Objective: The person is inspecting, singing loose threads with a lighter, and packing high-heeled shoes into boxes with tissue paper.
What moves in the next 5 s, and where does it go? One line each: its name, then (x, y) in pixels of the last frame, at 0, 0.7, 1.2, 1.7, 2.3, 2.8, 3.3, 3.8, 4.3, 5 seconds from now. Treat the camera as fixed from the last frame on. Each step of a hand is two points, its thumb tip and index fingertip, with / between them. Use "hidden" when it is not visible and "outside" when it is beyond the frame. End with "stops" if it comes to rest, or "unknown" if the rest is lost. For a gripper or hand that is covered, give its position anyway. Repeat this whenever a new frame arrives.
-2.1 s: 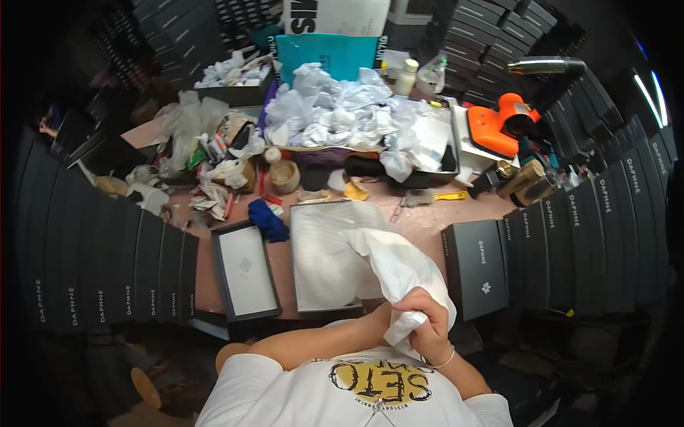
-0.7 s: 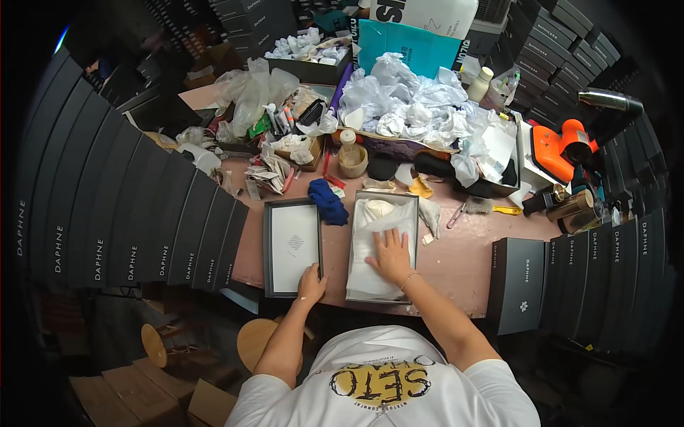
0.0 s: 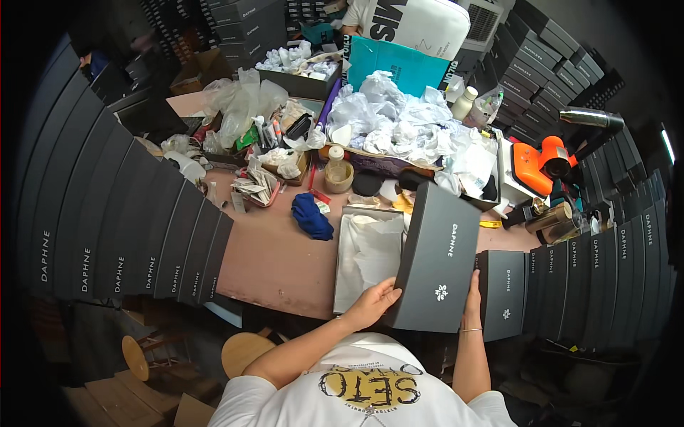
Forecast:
dark gray Daphne shoebox lid: (438, 259) (361, 267) (502, 281) hidden hidden (520, 295) stops
dark gray shoebox base: (370, 262) (351, 277) (494, 286) hidden hidden (497, 294) stops
dark gray Daphne shoebox lid: hidden hidden hidden hidden hidden (378, 294) (361, 280) (360, 276) (357, 270) (271, 259)
dark gray shoebox base: hidden hidden hidden hidden (247, 335) (375, 297) (363, 284) (364, 281) (360, 282) (377, 273)
blue cloth: (312, 216) (312, 216) (312, 216) (312, 216) (312, 216) (312, 216) (312, 216) (295, 206) (292, 201) (292, 201)
left hand: (400, 292)/(405, 286) (320, 287)/(319, 288) (452, 333)/(455, 318) (339, 338)/(338, 318) (197, 317)/(210, 279) (339, 289)/(341, 286) (337, 275)/(331, 268) (294, 209)/(294, 194) (334, 289)/(336, 290) (371, 367)/(388, 359)
right hand: (478, 270)/(453, 267) (376, 272)/(381, 273) (521, 303)/(520, 284) unknown

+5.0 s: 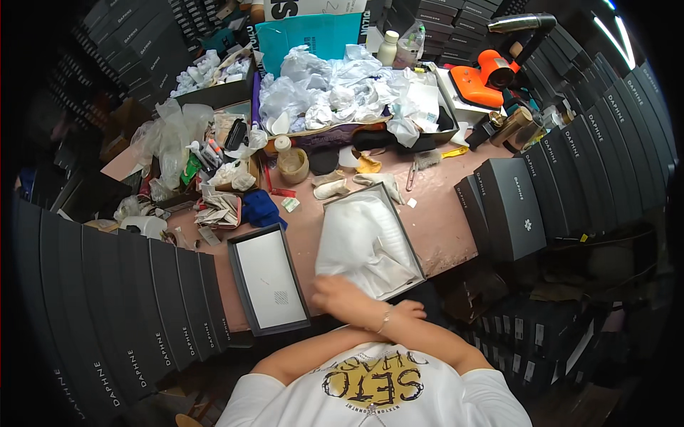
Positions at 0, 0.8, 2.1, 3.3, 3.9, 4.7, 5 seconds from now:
cream high-heeled shoe with bow: hidden (348, 242) (384, 244) (349, 296) (343, 288) (338, 291) (336, 293)
translucent white shoe bag: hidden (346, 243) (312, 233) stops
white box lining paper: (355, 243) (385, 238) stops
white toe insert: hidden hidden hidden hidden (338, 271) (363, 240) (359, 235)
crumpled tissue wad: hidden hidden hidden hidden (384, 242) (371, 242) (363, 242)
left hand: (410, 333)/(423, 318) (363, 278)/(353, 269) (314, 274)/(314, 247) (319, 283)/(348, 278) (314, 270)/(343, 269) (306, 271)/(333, 269) (310, 281)/(328, 272)
right hand: (324, 306)/(320, 298) (356, 277)/(354, 267) (415, 263)/(420, 236) (341, 292)/(341, 274) (374, 257)/(382, 233) (368, 264)/(371, 257) (309, 280)/(323, 279)

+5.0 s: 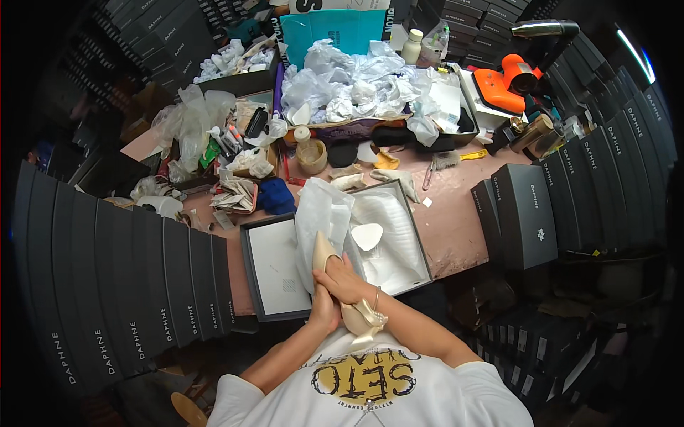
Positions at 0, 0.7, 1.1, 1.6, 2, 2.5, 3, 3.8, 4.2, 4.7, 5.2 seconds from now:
cream high-heeled shoe with bow: (342, 286) (354, 294) (343, 285) (343, 274) (345, 279) (347, 280) (352, 283) (352, 281) (336, 278) (351, 294) (326, 278)
white toe insert: (367, 236) (367, 236) (367, 236) (354, 270) (343, 270) (347, 282) (349, 272) (345, 267) (334, 268) (330, 265) (326, 263)
crumpled tissue wad: (371, 253) (371, 253) (371, 253) (371, 253) (371, 253) (371, 253) (371, 253) (371, 253) (371, 253) (371, 253) (352, 231)
left hand: (317, 272)/(336, 265) (334, 241)/(337, 234) (324, 248)/(336, 239) (328, 266)/(349, 264) (331, 264)/(353, 261) (338, 270)/(352, 267) (336, 273)/(353, 269) (346, 276)/(352, 272) (334, 268)/(352, 279) (343, 279)/(367, 282) (319, 267)/(346, 271)
right hand: (316, 272)/(330, 271) (332, 302)/(337, 286) (370, 267)/(373, 260) (368, 285)/(360, 261) (362, 291)/(349, 269) (360, 304)/(350, 287) (359, 292)/(361, 289) (354, 280)/(360, 276) (376, 273)/(382, 261) (346, 258)/(333, 243) (361, 246)/(363, 231)

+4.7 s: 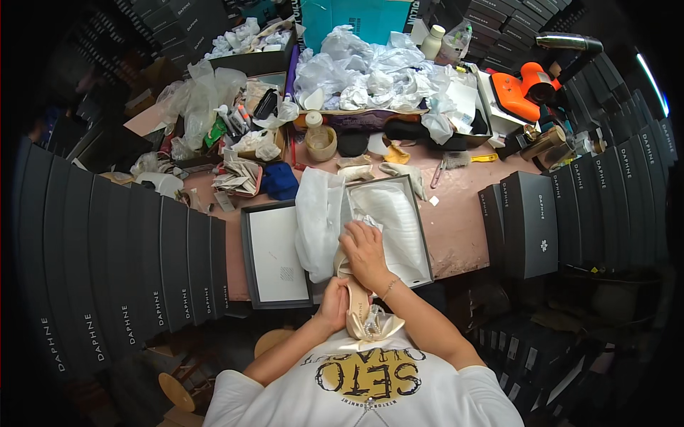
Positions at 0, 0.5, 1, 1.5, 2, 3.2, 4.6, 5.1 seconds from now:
cream high-heeled shoe with bow: (357, 294) (333, 274) (350, 277) (317, 245) (315, 233) stops
cream high-heeled shoe with bow: hidden hidden hidden hidden (391, 206) (347, 237) (359, 278) (359, 275)
translucent white shoe bag: hidden hidden hidden hidden (391, 206) (382, 258) (399, 226) (399, 226)
white box lining paper: (399, 228) (399, 228) (399, 228) (394, 226) (433, 189) (448, 213) stops
crumpled tissue wad: (370, 223) (365, 228) (348, 259) (316, 222) hidden hidden hidden hidden
left hand: (344, 272)/(367, 278) (319, 258)/(346, 264) (332, 258)/(360, 267) (311, 235)/(302, 221) (417, 268)/(415, 251) (331, 216)/(351, 214) (344, 257)/(368, 261) (335, 264)/(351, 262)
right hand: (348, 252)/(337, 235) (364, 240)/(367, 225) (351, 263)/(357, 239) (396, 239)/(402, 213) (432, 229)/(427, 220) (392, 280)/(389, 258) (371, 265)/(369, 251) (365, 273)/(369, 246)

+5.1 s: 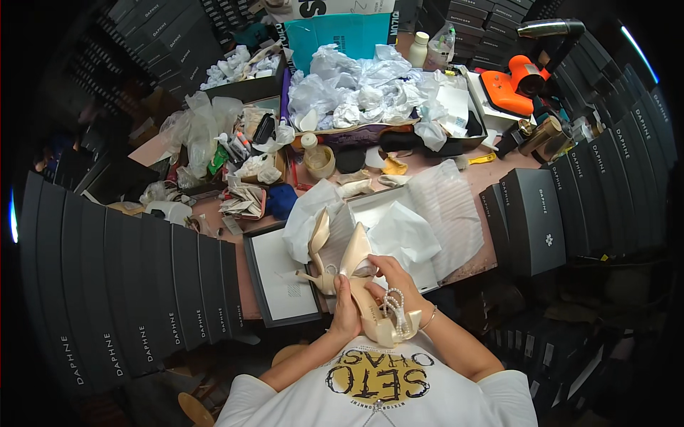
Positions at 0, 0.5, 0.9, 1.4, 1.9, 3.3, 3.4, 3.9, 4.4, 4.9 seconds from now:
cream high-heeled shoe with bow: (366, 286) (367, 286) (348, 276) (353, 292) (347, 276) (370, 304) (365, 304) (365, 305) (370, 294) (370, 297)
crumpled tissue wad: (364, 269) (367, 275) (371, 262) (391, 242) stops
left hand: (342, 277)/(357, 274) (344, 282)/(343, 270) (324, 269)/(336, 262) (329, 279)/(349, 274) (314, 266)/(339, 259) (351, 248)/(363, 250) (347, 246)/(357, 249) (347, 247)/(358, 247) (345, 258)/(366, 258) (343, 289)/(364, 283)
right hand: (371, 284)/(372, 257) (366, 288)/(381, 254) (377, 268)/(380, 244) (354, 283)/(354, 279) (338, 287)/(331, 269) (352, 289)/(364, 282) (346, 282)/(358, 283) (352, 279)/(352, 281) (356, 306)/(360, 278) (351, 299)/(354, 282)

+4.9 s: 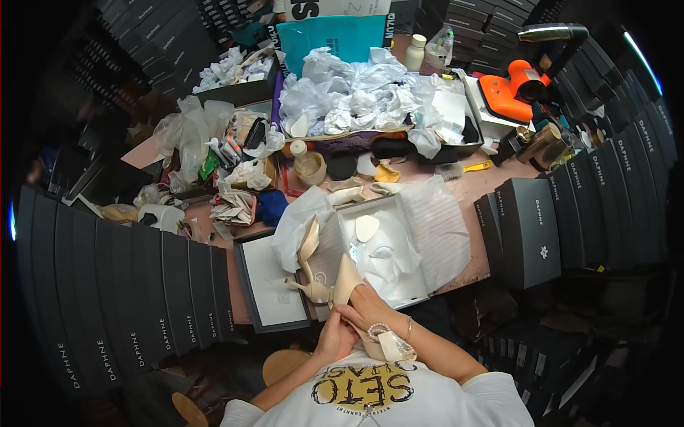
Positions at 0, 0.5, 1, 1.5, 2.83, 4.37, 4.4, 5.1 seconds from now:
cream high-heeled shoe with bow: (307, 262) (307, 262) (307, 262) (307, 262) (307, 262) (322, 294) (322, 294) (328, 274)
cream high-heeled shoe with bow: (357, 307) (338, 287) (344, 297) (358, 304) (353, 271) (363, 285) (363, 284) (371, 270)
white toe insert: (367, 227) (375, 218) (337, 284) hidden hidden hidden hidden hidden
crumpled tissue wad: (382, 253) (382, 253) (372, 252) (353, 251) (359, 255) hidden hidden hidden
left hand: (329, 300)/(351, 293) (310, 277)/(341, 276) (336, 289)/(348, 288) (345, 287)/(360, 289) (335, 261)/(369, 270) (319, 280)/(334, 275) (318, 279)/(334, 275) (330, 291)/(341, 282)
right hand: (337, 310)/(341, 292) (371, 227)/(374, 222) (372, 254)/(369, 246) (351, 269)/(345, 248) (382, 281)/(368, 250) (368, 280)/(352, 286) (368, 280)/(352, 286) (376, 290)/(372, 299)

